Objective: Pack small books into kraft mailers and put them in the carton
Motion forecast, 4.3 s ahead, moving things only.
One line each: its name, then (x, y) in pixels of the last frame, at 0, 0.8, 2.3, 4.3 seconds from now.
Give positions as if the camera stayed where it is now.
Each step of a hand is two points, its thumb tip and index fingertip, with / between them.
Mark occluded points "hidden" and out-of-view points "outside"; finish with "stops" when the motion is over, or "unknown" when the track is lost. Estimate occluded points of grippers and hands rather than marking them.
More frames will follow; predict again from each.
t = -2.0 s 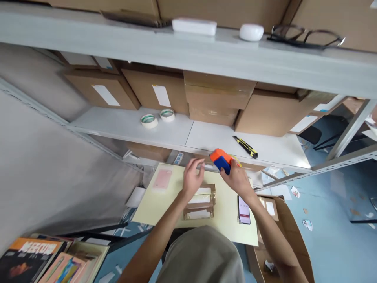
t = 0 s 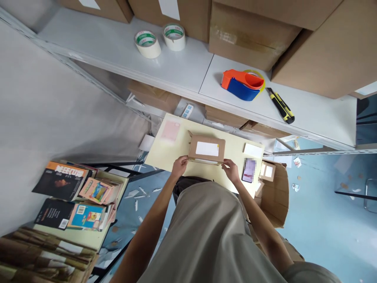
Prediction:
left hand: (188, 160)/(190, 158) (192, 153)/(185, 145) (201, 159)/(205, 149) (163, 135)/(164, 135)
right hand: (222, 164)/(220, 164) (225, 158)/(223, 157) (218, 155)/(215, 152) (169, 135)/(170, 131)

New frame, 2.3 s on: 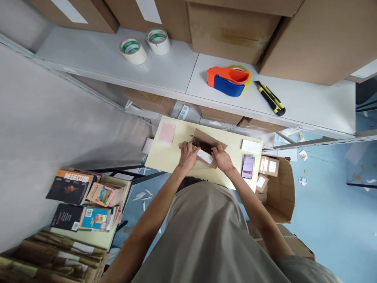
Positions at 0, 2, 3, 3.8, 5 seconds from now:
small kraft mailer box: (206, 149) (201, 150) (194, 149) (198, 150) (199, 146)
small pink book: (167, 133) (163, 130) (196, 129) (203, 153) hidden
left hand: (197, 158)/(200, 148) (160, 137)/(161, 137) (186, 128)/(191, 125) (195, 152)/(203, 150) (184, 147)/(181, 128)
right hand: (213, 153)/(210, 151) (165, 137)/(166, 133) (201, 146)/(207, 141) (218, 156)/(220, 150) (213, 155)/(216, 150)

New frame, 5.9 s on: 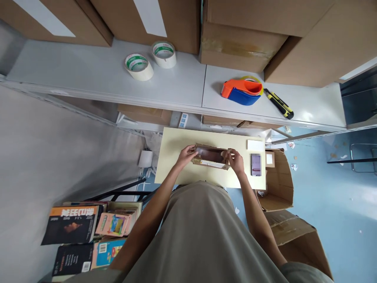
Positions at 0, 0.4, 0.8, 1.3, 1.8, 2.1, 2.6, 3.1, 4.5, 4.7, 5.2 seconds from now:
small kraft mailer box: (211, 156) (211, 160) (211, 157) (211, 157) (192, 153) stops
orange and blue tape dispenser: (243, 90) (243, 90) (243, 90) (243, 90) (243, 90) (240, 90) (216, 138) (204, 151) (194, 169) (194, 169) (197, 173)
left hand: (199, 151)/(196, 146) (201, 164)/(198, 147) (198, 156)/(200, 150) (195, 155)/(198, 149) (211, 129)/(217, 128) (229, 115)/(234, 115) (210, 153)/(208, 152) (192, 164)/(192, 159) (173, 163)/(178, 159) (174, 164)/(180, 159) (173, 163)/(181, 164)
right hand: (228, 151)/(227, 150) (224, 167)/(225, 157) (225, 159)/(223, 156) (224, 161)/(222, 155) (238, 115)/(242, 103) (234, 92)/(240, 81) (212, 147)/(219, 144) (197, 159)/(204, 156) (191, 176)/(200, 170) (193, 177)/(200, 171) (189, 179)/(198, 175)

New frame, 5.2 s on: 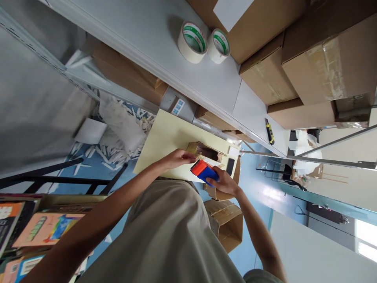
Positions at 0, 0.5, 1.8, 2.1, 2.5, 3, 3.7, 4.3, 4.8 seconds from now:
orange and blue tape dispenser: (205, 172) (214, 163) (215, 157) (218, 158) (216, 160) (225, 160) (218, 160) (220, 163) (233, 171)
right hand: (205, 178)/(208, 174) (209, 166)/(220, 167) (209, 159)/(222, 163) (212, 160)/(225, 163) (208, 163)/(223, 165) (217, 163)/(230, 165) (217, 163)/(220, 159) (223, 166)/(222, 162) (232, 173)/(235, 172)

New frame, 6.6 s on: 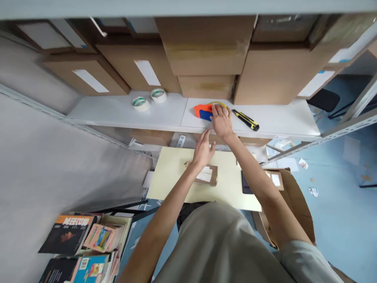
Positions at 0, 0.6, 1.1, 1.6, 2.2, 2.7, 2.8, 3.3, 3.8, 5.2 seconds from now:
small kraft mailer box: (204, 175) (204, 175) (206, 172) (203, 176) (210, 167) (205, 169) stops
left hand: (213, 142)/(211, 128) (239, 179)/(242, 169) (200, 165)/(196, 159) (196, 175)/(190, 174) (194, 176)/(195, 172) (190, 177)/(191, 170) (199, 171)/(200, 165) (235, 165)/(238, 162) (237, 166)/(239, 162) (245, 158)/(243, 161)
right hand: (213, 117)/(213, 105) (251, 175)/(249, 170) (239, 173)/(236, 170) (213, 173)/(217, 169) (225, 176)/(225, 175) (231, 178)/(230, 175) (236, 174)/(235, 172) (253, 162)/(254, 162) (254, 162)/(254, 161) (245, 164)/(249, 155)

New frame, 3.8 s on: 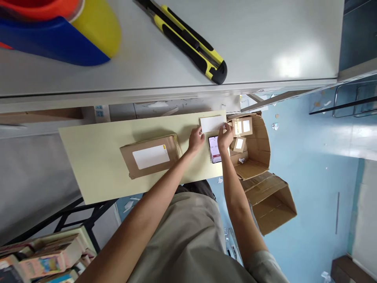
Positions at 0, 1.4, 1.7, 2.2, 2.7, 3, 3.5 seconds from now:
white shipping label: (212, 124) (214, 125) (223, 122) (230, 121) (234, 138) (209, 154) (187, 181)
left hand: (202, 135)/(204, 128) (210, 127)/(209, 130) (217, 128)/(221, 122) (215, 132)/(222, 122) (220, 142)/(221, 137) (196, 172)/(196, 171) (171, 212)/(175, 202)
right hand: (223, 125)/(223, 123) (211, 133)/(216, 119) (228, 121)/(230, 119) (239, 120)/(235, 125) (242, 138)/(238, 139) (222, 148)/(218, 145) (205, 169)/(202, 159)

